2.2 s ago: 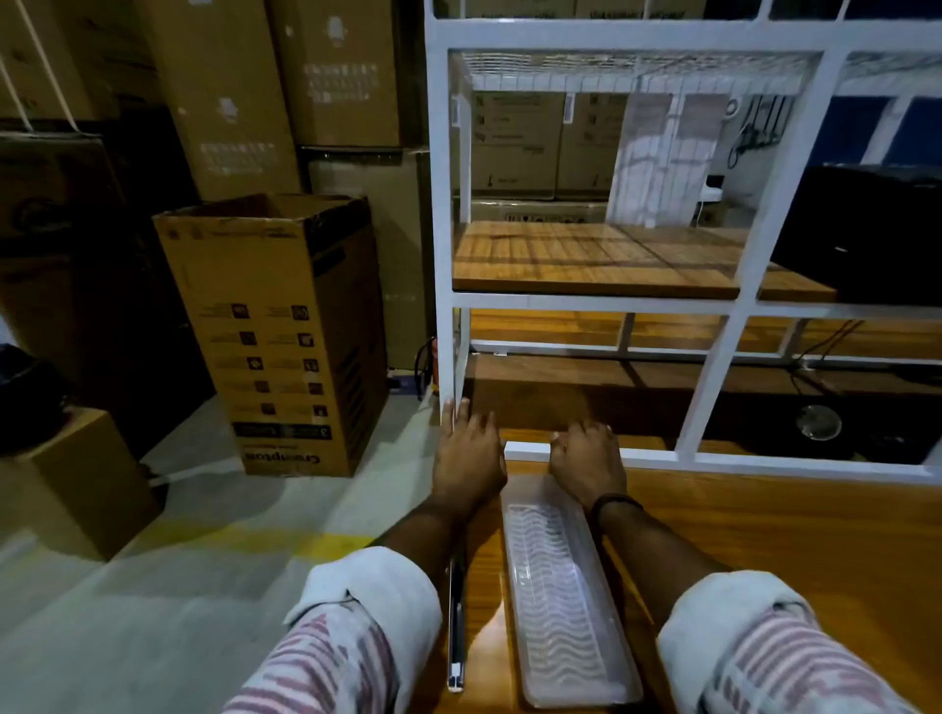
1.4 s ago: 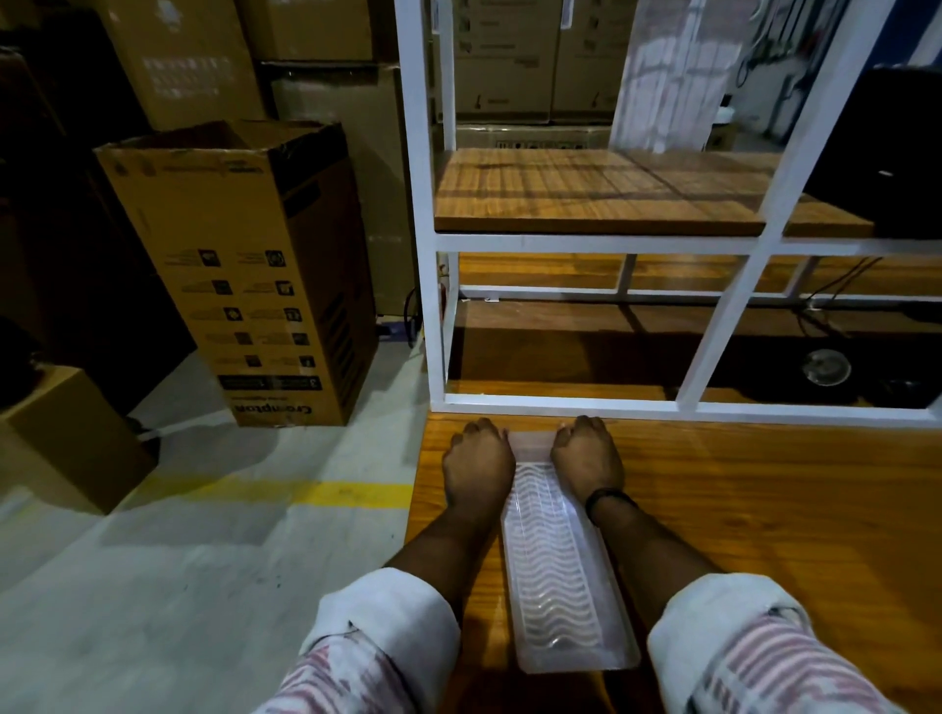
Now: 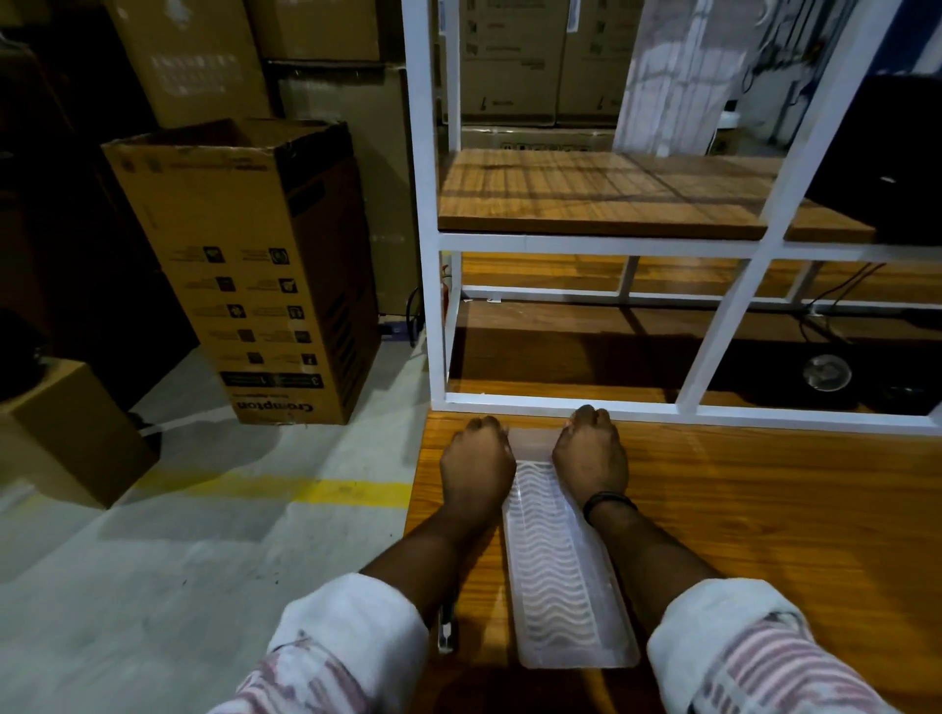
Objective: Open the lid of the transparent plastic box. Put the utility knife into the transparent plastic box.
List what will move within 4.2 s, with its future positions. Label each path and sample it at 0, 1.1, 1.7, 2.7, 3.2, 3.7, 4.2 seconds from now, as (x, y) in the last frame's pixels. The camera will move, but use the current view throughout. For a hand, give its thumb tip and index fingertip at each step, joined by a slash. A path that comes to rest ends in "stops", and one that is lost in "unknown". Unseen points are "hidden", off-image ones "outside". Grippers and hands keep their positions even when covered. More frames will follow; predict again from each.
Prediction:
transparent plastic lid: (562, 539) (550, 536) (556, 523) (653, 537) (642, 541) (641, 543) (649, 538)
utility knife: (446, 618) (446, 618) (446, 618) (446, 618) (446, 618) (447, 571) (444, 560)
left hand: (505, 427)/(499, 432) (490, 519)/(525, 518) (502, 495)/(527, 505) (514, 520)/(518, 502) (499, 520)/(510, 511) (466, 574)/(436, 563) (459, 581)/(435, 573)
right hand: (566, 425)/(576, 420) (489, 524)/(543, 479) (496, 488)/(546, 461) (675, 510)/(661, 509) (661, 544)/(670, 532) (606, 495)/(617, 468) (534, 483)/(536, 456)

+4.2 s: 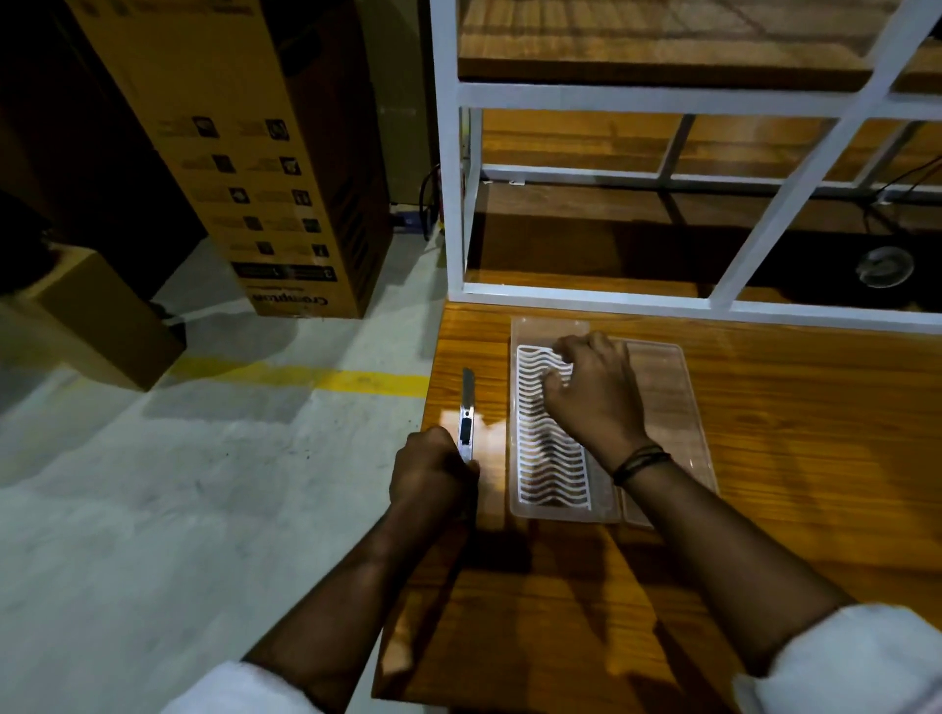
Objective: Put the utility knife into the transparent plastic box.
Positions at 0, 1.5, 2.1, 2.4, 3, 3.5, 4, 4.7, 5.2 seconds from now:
utility knife: (467, 439) (600, 390) (567, 375) (576, 372) (577, 368) (572, 380) (541, 399) (547, 402) (551, 416)
left hand: (476, 460)/(453, 453) (596, 493)/(576, 376) (560, 469)/(560, 350) (565, 464)/(559, 347) (571, 459)/(562, 343) (544, 441)/(548, 355) (522, 441)/(526, 383) stops
right hand: (555, 372)/(558, 346) (584, 353)/(570, 365) (566, 357)/(562, 326) (576, 367)/(581, 318) (577, 388)/(588, 324) (572, 407)/(578, 341) (539, 417)/(529, 385) (545, 410)/(545, 373) (637, 451)/(683, 439)

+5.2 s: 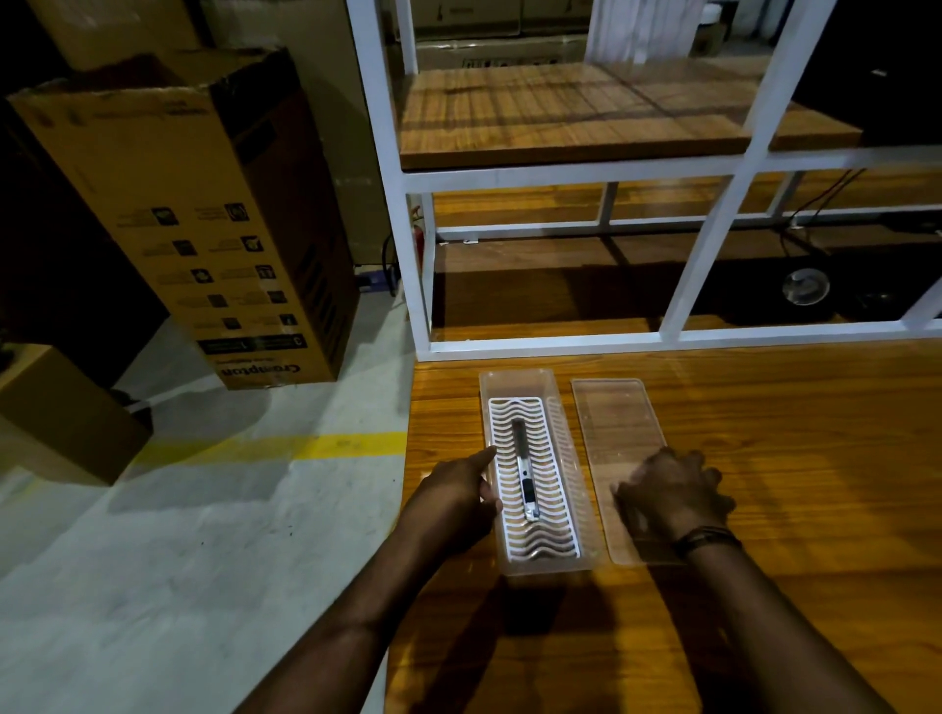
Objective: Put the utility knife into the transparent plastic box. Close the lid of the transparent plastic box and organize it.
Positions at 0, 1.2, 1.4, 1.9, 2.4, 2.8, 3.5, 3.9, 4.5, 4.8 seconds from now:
transparent plastic lid: (630, 464) (565, 436) (550, 450) (531, 465) stops
left hand: (496, 494)/(497, 435) (503, 495)/(500, 439) (505, 500)/(510, 450) (497, 509)/(502, 458) (513, 564)/(503, 498) (503, 566)/(501, 499) (486, 444)/(479, 441) (490, 450)/(474, 391) (485, 438)/(481, 362) (482, 413)/(465, 357)
right hand: (614, 489)/(655, 470) (538, 435)/(545, 393) (500, 440)/(538, 401) (494, 480)/(537, 423) (586, 532)/(580, 508) (594, 572)/(579, 528) (573, 442)/(566, 441) (566, 441)/(559, 383) (569, 440)/(549, 356) (568, 440)/(543, 356)

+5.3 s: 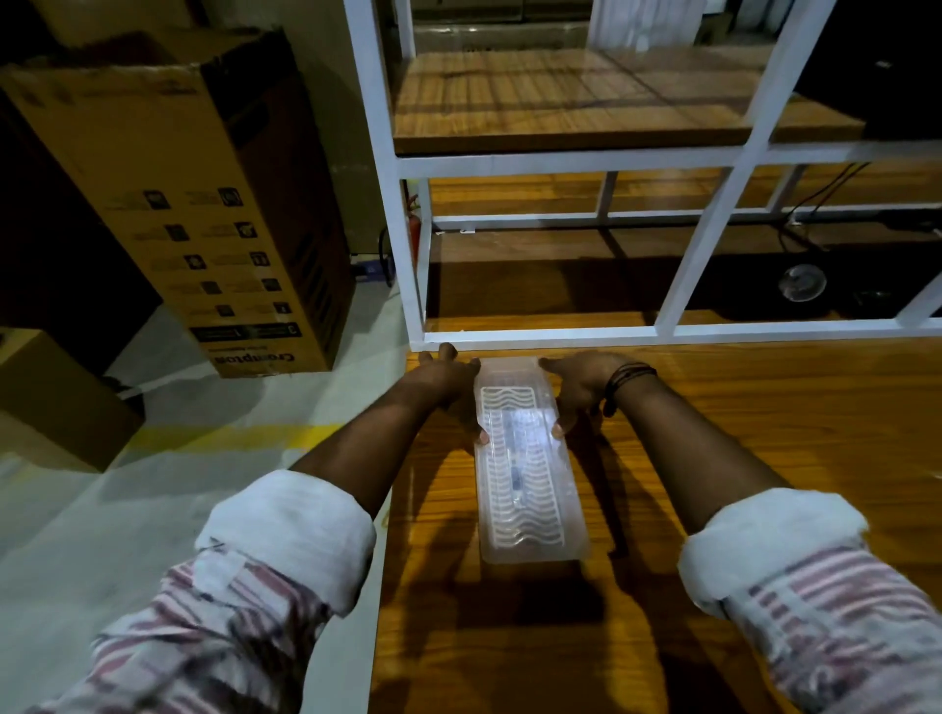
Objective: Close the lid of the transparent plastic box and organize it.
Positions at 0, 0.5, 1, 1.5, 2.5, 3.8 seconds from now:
left hand: (474, 429)/(475, 363) (486, 464)/(478, 411) (458, 520)/(477, 406) (483, 553)/(481, 463) (487, 511)/(486, 435) (483, 433)/(469, 399)
right hand: (559, 430)/(545, 356) (561, 432)/(559, 434) (584, 552)/(558, 418) (585, 559)/(567, 477) (558, 476)/(555, 452) (553, 420)/(557, 421)

